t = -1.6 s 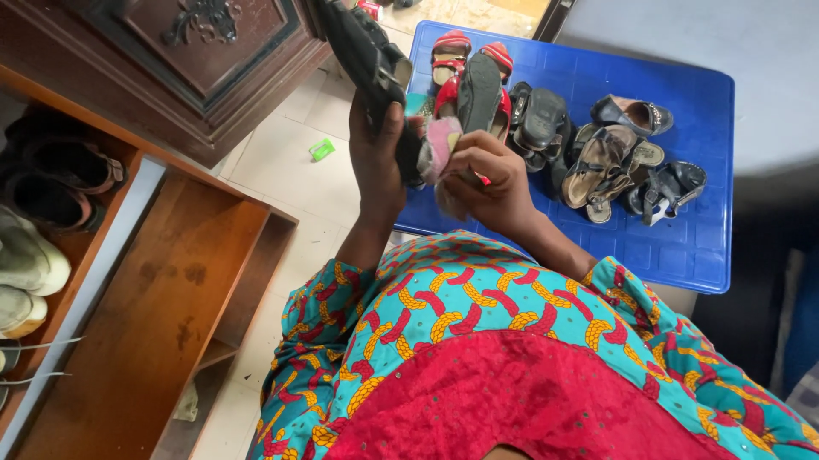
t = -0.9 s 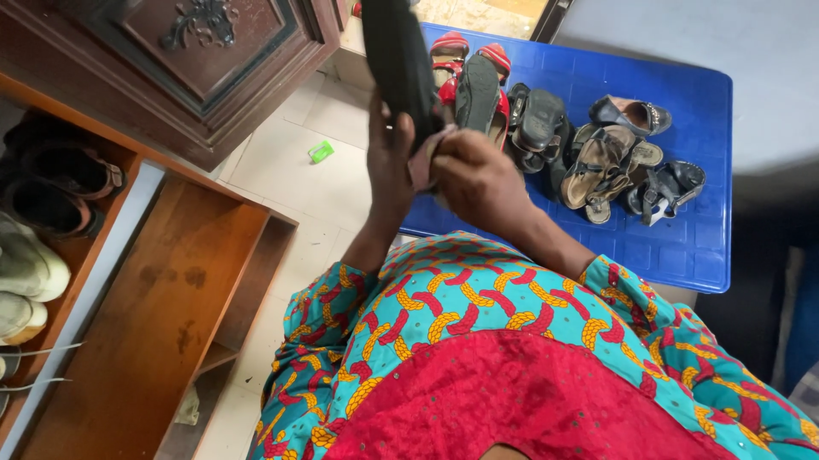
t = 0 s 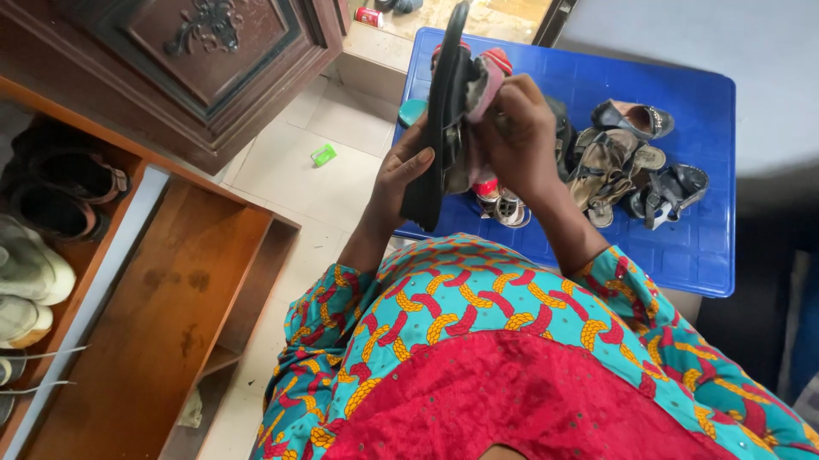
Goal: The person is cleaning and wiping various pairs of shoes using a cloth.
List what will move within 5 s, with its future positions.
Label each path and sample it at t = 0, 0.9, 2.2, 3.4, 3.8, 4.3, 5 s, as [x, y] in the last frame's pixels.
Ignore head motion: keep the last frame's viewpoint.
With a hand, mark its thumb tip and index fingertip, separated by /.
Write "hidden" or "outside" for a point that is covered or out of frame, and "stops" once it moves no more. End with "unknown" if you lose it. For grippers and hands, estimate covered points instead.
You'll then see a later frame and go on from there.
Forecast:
black buckled slide sandal: [442, 118] [451, 125] [471, 126] [423, 159] [386, 170] [377, 146] [364, 128]
pink and grey cloth: [482, 100] [484, 93] [503, 159] stops
left hand: [431, 149]/[444, 103] [428, 157]/[453, 135] [435, 141]/[476, 148] [396, 170]/[429, 166] [353, 180]/[392, 184] [363, 193]/[351, 152] [372, 176]/[362, 158]
right hand: [476, 113]/[483, 104] [492, 107]/[498, 87] [519, 115]/[526, 93] [453, 117]/[458, 140] [404, 127]/[409, 148] [374, 103]/[387, 125] [390, 190]/[387, 134]

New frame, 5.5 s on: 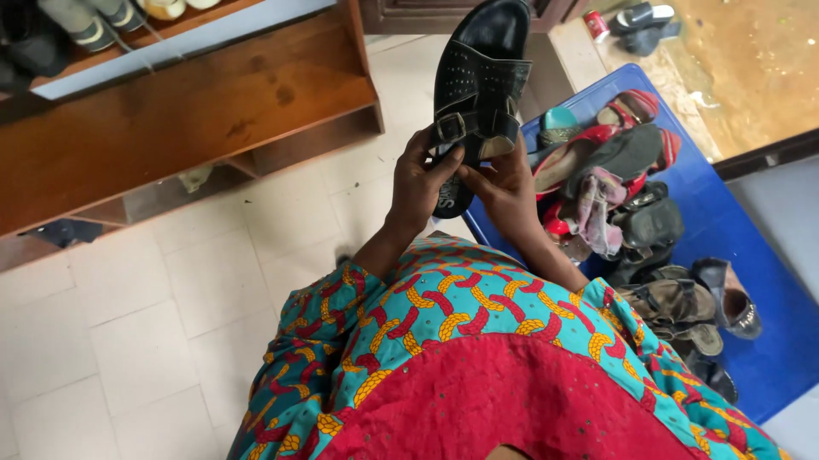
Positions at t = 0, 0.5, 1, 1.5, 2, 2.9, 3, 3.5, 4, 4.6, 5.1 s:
black buckled slide sandal: [476, 102] [384, 137] [211, 184] [82, 225] [24, 224] outside outside outside outside outside outside
left hand: [459, 151]/[454, 128] [370, 187]/[358, 159] [213, 232]/[209, 212] [85, 262]/[107, 243] [51, 257]/[57, 244] outside outside outside outside outside outside
right hand: [461, 172]/[490, 119] [399, 164]/[398, 139] [235, 227]/[236, 203] [144, 292]/[137, 254] [101, 282]/[91, 252] outside outside outside outside outside outside

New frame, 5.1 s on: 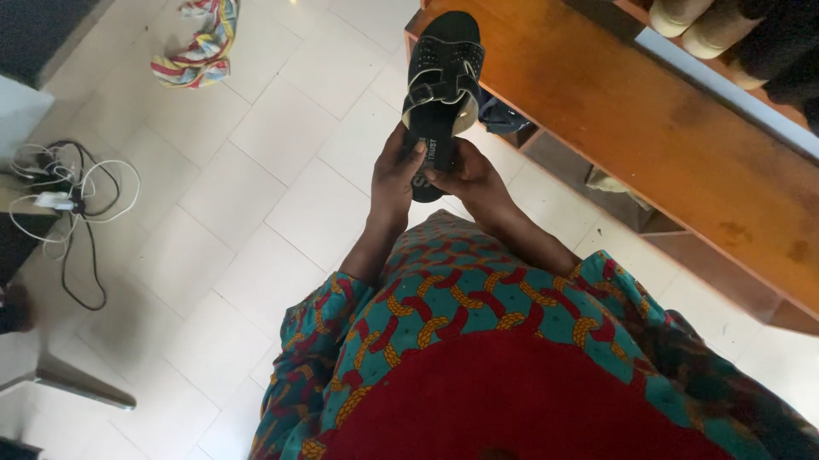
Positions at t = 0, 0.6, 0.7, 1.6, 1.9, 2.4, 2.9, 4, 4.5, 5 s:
black buckled slide sandal: [442, 100] outside outside outside outside outside outside outside outside outside
left hand: [420, 142]/[414, 117] [357, 37]/[351, 18] [349, 24]/[344, 4] outside outside outside outside [399, 9]/[406, 6] [413, 6]/[412, 3] [415, 15]/[416, 10]
right hand: [429, 173]/[435, 144] [371, 71]/[375, 50] [362, 56]/[365, 39] outside outside outside outside [405, 10]/[404, 13] [417, 16]/[417, 19] [419, 38]/[420, 38]

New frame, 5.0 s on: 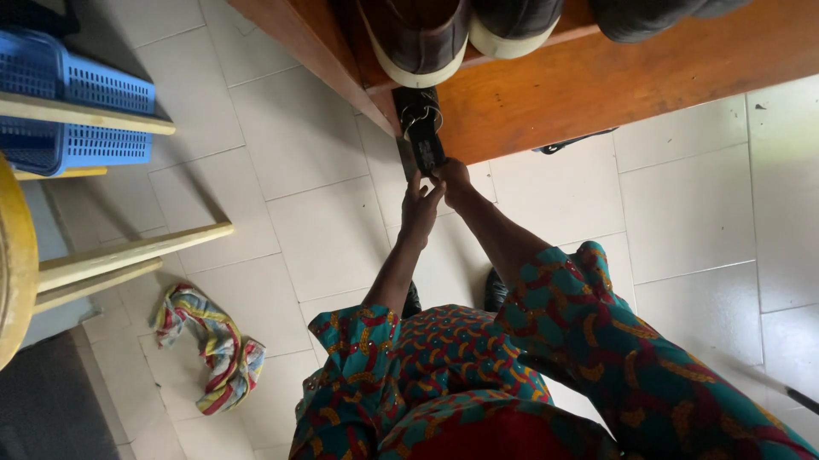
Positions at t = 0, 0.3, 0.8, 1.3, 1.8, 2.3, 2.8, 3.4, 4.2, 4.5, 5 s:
left hand: [446, 183]/[422, 164] [443, 185]/[420, 171] [488, 262]/[460, 232] [613, 396]/[575, 315] outside outside unknown
right hand: [432, 168]/[430, 165] [428, 167]/[426, 159] [451, 261]/[454, 236] [561, 383]/[581, 322] outside outside unknown

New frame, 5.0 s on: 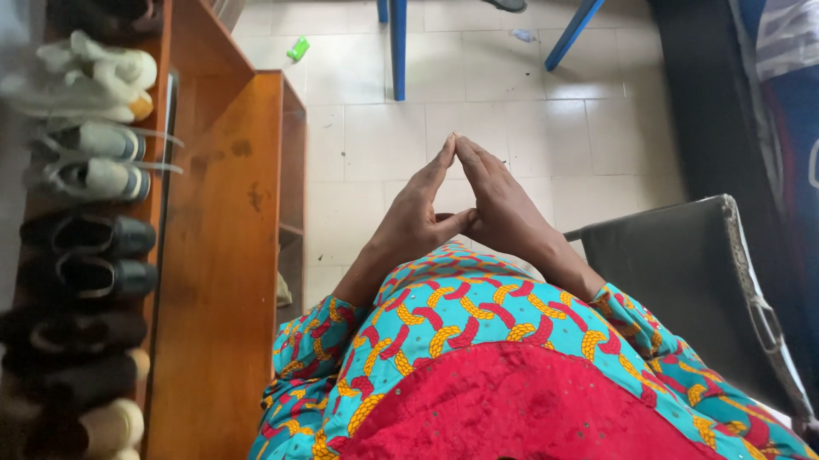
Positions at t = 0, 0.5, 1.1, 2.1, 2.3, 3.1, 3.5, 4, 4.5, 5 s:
left hand: [475, 214]/[450, 136] [450, 80]/outside outside outside outside outside outside outside stops
right hand: [455, 218]/[458, 138] [415, 78]/outside outside outside outside outside outside outside outside outside

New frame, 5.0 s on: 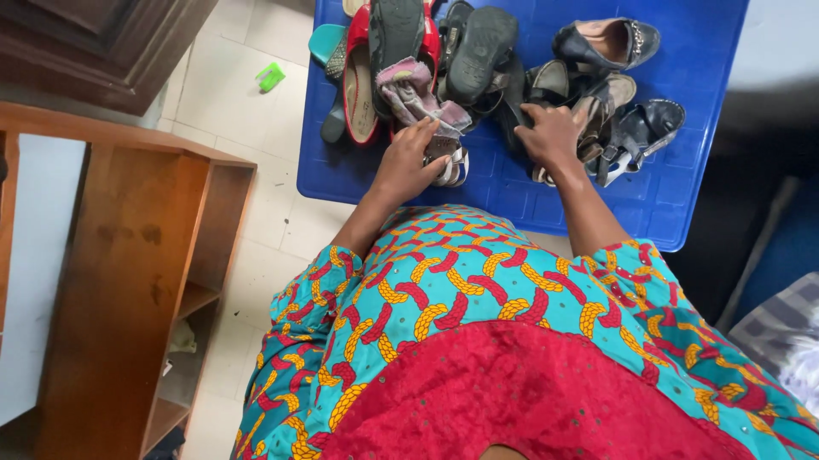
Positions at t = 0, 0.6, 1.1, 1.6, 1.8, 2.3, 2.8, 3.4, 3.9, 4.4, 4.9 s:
pink and grey cloth: [416, 97] [416, 97] [416, 97] [416, 97] [416, 97] [409, 104] [331, 107] [311, 114] [328, 153] [327, 157] [385, 115]
black buckled slide sandal: [513, 107] [554, 110] [505, 118] [426, 96] [365, 87] [317, 101] [319, 112] [314, 138] [296, 81] [325, 75] [330, 72]
worn tan strappy sandal: [591, 112] [550, 145] stops
left hand: [446, 160]/[436, 120] [455, 159]/[445, 118] [463, 134]/[448, 97] [336, 142]/[364, 133] [281, 150]/[316, 122] [224, 173]/[291, 123] [272, 184]/[323, 126] [261, 196]/[323, 134] [184, 203]/[258, 123] [210, 197]/[285, 124] [197, 201]/[271, 121]
right hand: [518, 131]/[524, 107] [604, 114]/[587, 108] [590, 121]/[554, 116] [512, 27]/[446, 52] [439, 63]/[422, 66] [423, 122]/[429, 113] [335, 74]/[350, 71] [302, 125]/[299, 98] [330, 188]/[317, 180] [332, 186]/[323, 168] [370, 125]/[377, 106]

